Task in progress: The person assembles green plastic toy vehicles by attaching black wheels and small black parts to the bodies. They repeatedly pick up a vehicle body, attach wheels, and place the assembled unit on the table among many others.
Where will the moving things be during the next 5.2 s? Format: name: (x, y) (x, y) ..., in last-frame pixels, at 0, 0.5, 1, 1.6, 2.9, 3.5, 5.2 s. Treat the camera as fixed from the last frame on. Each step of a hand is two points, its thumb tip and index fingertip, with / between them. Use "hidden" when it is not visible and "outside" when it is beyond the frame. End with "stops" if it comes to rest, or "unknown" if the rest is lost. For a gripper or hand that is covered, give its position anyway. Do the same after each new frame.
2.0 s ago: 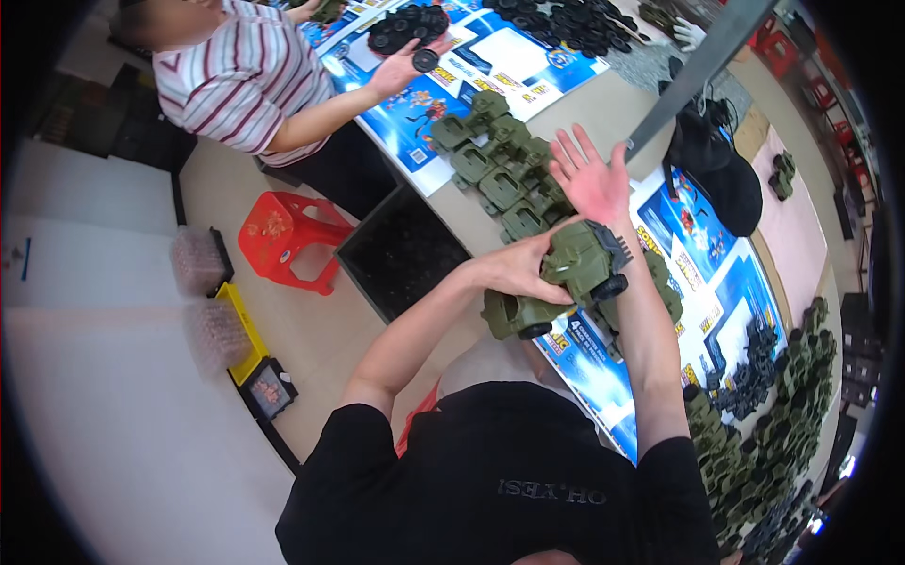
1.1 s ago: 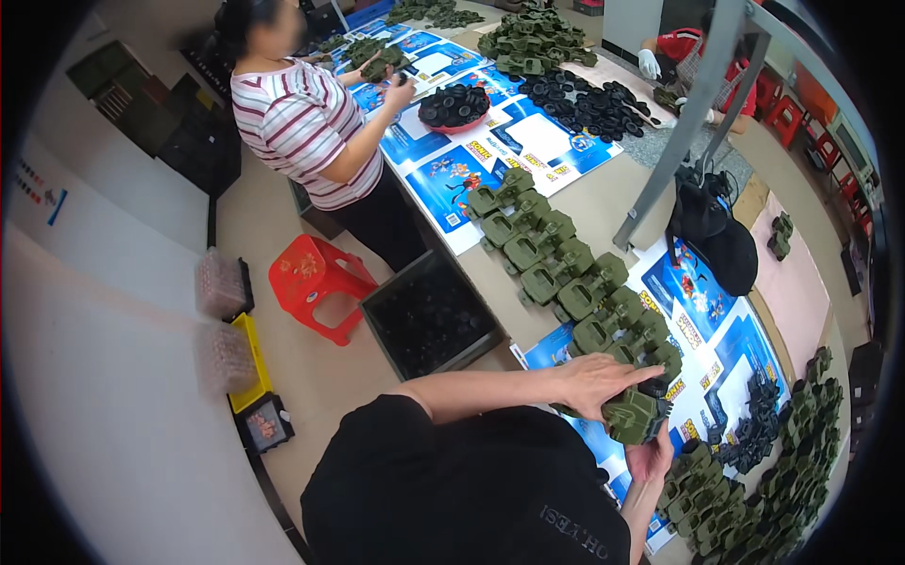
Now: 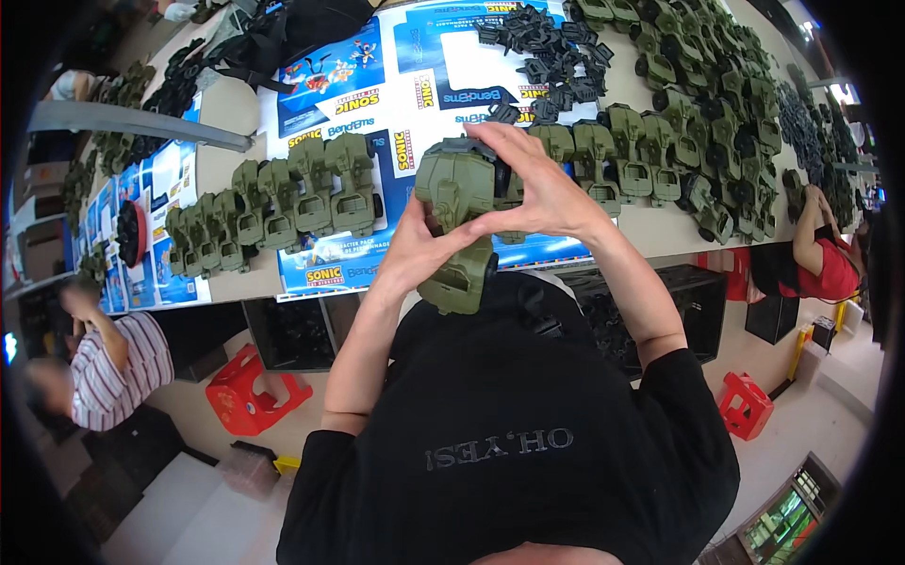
green toy vehicle: (455, 223) (459, 227) (471, 281) (474, 341) (520, 214) (564, 163) (702, 173)
left hand: (481, 223)/(454, 183) (481, 229)/(461, 185) (459, 294)/(482, 260) (478, 378)/(469, 344) (499, 224)/(531, 154) (593, 161)/(563, 141) (628, 124)/(631, 99)
right hand: (479, 222)/(475, 124) (475, 217)/(482, 144) (491, 155)/(460, 222) (526, 270)/(500, 303) (588, 217)/(542, 183) (560, 233)/(604, 186) (691, 211)/(723, 202)

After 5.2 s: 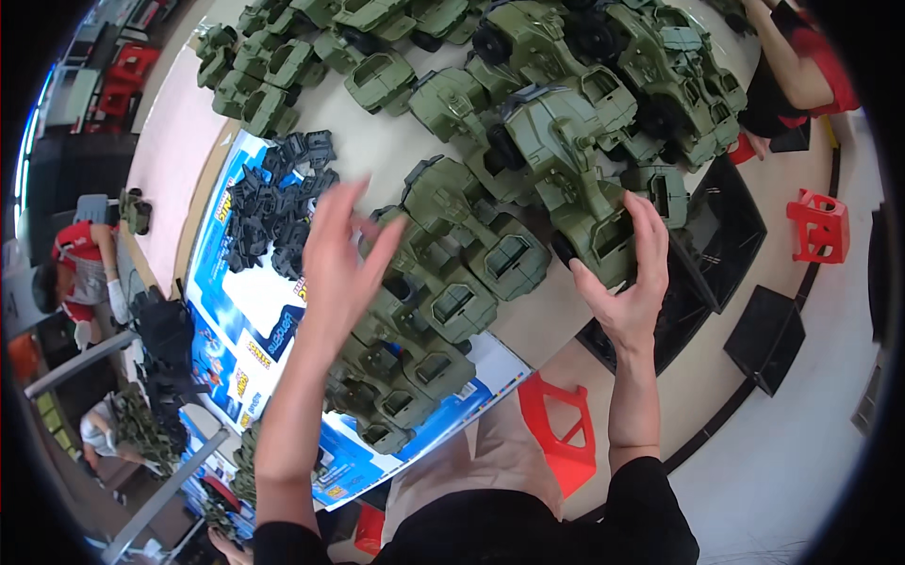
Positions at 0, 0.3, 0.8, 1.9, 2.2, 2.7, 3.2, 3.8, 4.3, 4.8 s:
green toy vehicle: (568, 177) (604, 186) (587, 187) (523, 155) stops
green toy vehicle: (267, 461) (267, 461) (267, 461) (267, 461) (267, 461) (267, 461) (305, 416) (320, 493) (337, 512) (328, 538)
black plastic toy bumper: hidden hidden hidden (308, 326) (308, 326) (308, 326) (316, 310) (313, 423) (317, 479) (329, 477)
left hand: (391, 249)/(367, 205) (485, 109)/(431, 65) (479, 121)/(430, 68) (246, 405)/(241, 401) (264, 440)/(260, 435) (313, 397)/(308, 412) (305, 402)/(305, 419) (316, 501)/(314, 462) (357, 515)/(348, 470) (354, 531)/(333, 487)
right hand: (584, 268)/(634, 200) (606, 274)/(652, 206) (588, 273)/(636, 203) unknown

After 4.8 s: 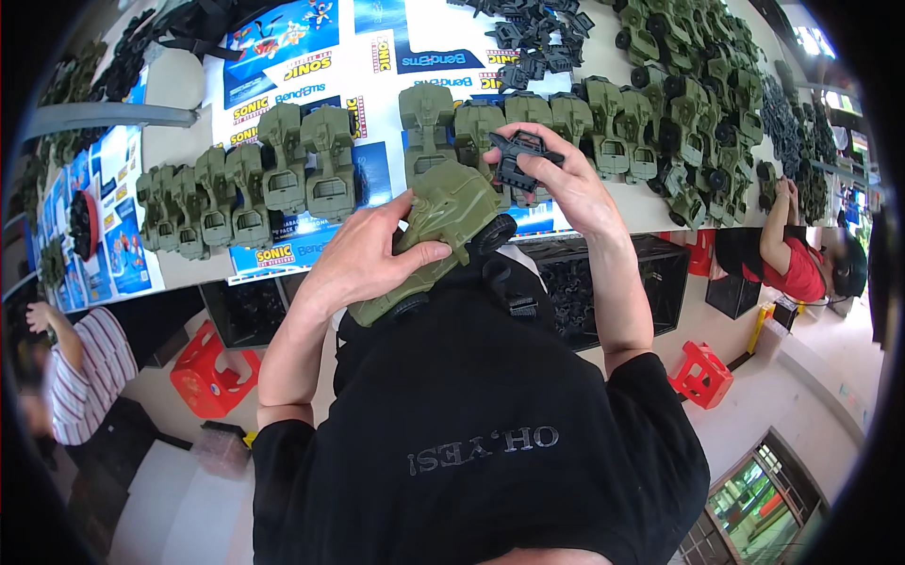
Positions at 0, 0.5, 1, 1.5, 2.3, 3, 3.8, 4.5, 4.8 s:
green toy vehicle: (428, 237) (446, 235) (446, 231) (441, 220) (433, 232) (442, 234) (454, 277) (434, 273) (420, 258)
black plastic toy bumper: (523, 160) (507, 174) (510, 161) (492, 153) (497, 143) (494, 153) (525, 264) (484, 249) (473, 218)
left hand: (449, 252)/(422, 200) (463, 242)/(426, 192) (460, 237)/(418, 189) (459, 228)/(422, 185) (462, 221)/(437, 203) (469, 240)/(437, 214) (462, 302)/(446, 221) (436, 301)/(425, 220) (440, 301)/(422, 232)
right hand: (522, 161)/(499, 132) (526, 160)/(484, 136) (537, 147)/(493, 140) (514, 163)/(489, 134) (517, 154)/(480, 136) (515, 181)/(485, 145) (489, 165)/(452, 213) (462, 164)/(428, 202) (444, 133)/(409, 188)

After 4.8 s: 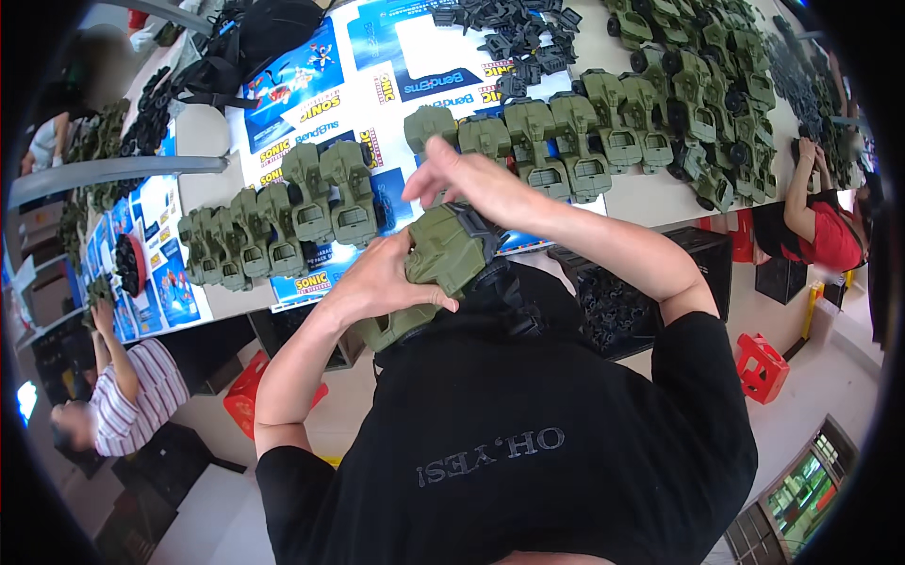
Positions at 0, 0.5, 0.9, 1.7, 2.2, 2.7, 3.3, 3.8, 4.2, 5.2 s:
green toy vehicle: (427, 271) (444, 321) (438, 328) (527, 156) (750, 137) (777, 114) hidden hidden hidden hidden
green toy vehicle: (431, 137) (431, 137) (431, 137) (431, 137) (431, 137) (431, 137) (432, 163) (420, 168) (399, 221) (455, 253)
black plastic toy bumper: (481, 229) hidden hidden (545, 90) (763, 95) hidden hidden hidden hidden hidden
black plastic toy bumper: hidden hidden hidden hidden hidden hidden hidden (551, 61) (554, 64) (521, 177)
left hand: (453, 311)/(436, 249) (437, 338)/(427, 298) (435, 340)/(416, 293) (518, 150)/(500, 119) (705, 168)/(687, 114) (482, 163)/(470, 153) (425, 157)/(381, 158) (430, 163)/(395, 150) (414, 223)/(407, 202) (482, 279)/(470, 199)
right hand: (427, 153)/(415, 208) (448, 293)/(438, 290) (426, 290)/(421, 286) (574, 165)/(605, 130) (732, 170)/(763, 174) (776, 119)/(783, 126) (780, 142)/(784, 140) (775, 122)/(775, 111) (564, 75)/(556, 54) (544, 193)/(541, 166)

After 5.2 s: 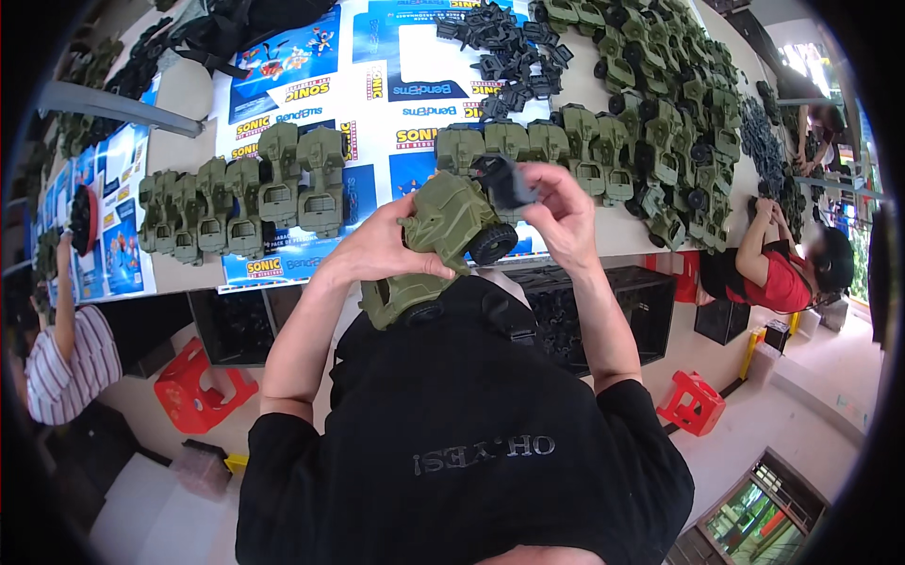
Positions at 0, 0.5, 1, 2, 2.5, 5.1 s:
green toy vehicle: (428, 247) (448, 257) (453, 257) (465, 254) (474, 302) (665, 182)
black plastic toy bumper: (505, 184) (508, 207) (522, 192) (534, 206) (534, 300) (675, 133)
left hand: (450, 276)/(446, 201) (471, 284)/(446, 206) (481, 283)/(455, 210) (491, 283)/(473, 208) (454, 313)/(487, 245) (638, 216)/(623, 155)
right hand: (523, 202)/(523, 178) (530, 219)/(507, 177) (548, 196)/(515, 162) (540, 150)/(526, 188) (529, 220)/(484, 246) (625, 241)/(682, 222)

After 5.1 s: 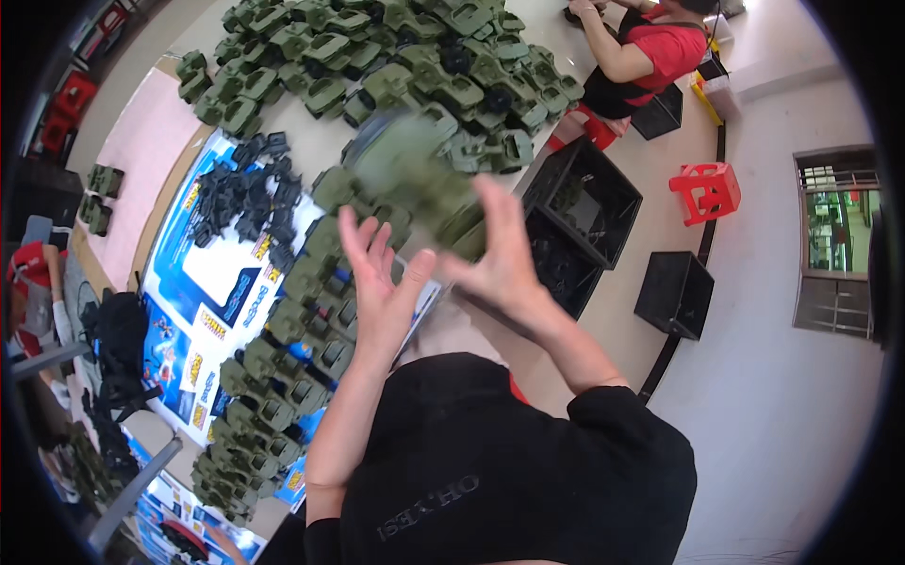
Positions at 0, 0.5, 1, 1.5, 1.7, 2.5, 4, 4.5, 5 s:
green toy vehicle: (417, 184) (550, 16) hidden hidden hidden hidden hidden hidden hidden
green toy vehicle: (275, 388) (275, 388) (275, 388) (289, 358) (299, 374) (374, 365) (413, 350) (452, 378) (442, 382)
black plastic toy bumper: hidden hidden hidden (281, 228) (285, 250) (319, 315) (371, 319) (434, 384) (430, 389)
left hand: (412, 265)/(355, 223) (348, 333)/(337, 327) (290, 372)/(273, 386) (283, 360)/(249, 372) (288, 379)/(273, 378) (368, 401)/(301, 356) (413, 391)/(370, 359) (421, 416)/(379, 382) (421, 419)/(369, 383)
right hand: (441, 271)/(470, 195) (547, 41)/(567, 32) (572, 19)/(581, 14) (302, 210)/(297, 205) (286, 256)/(281, 236) (318, 290)/(307, 303) (327, 297)/(358, 316) (373, 343)/(375, 377) (365, 359)/(363, 380)

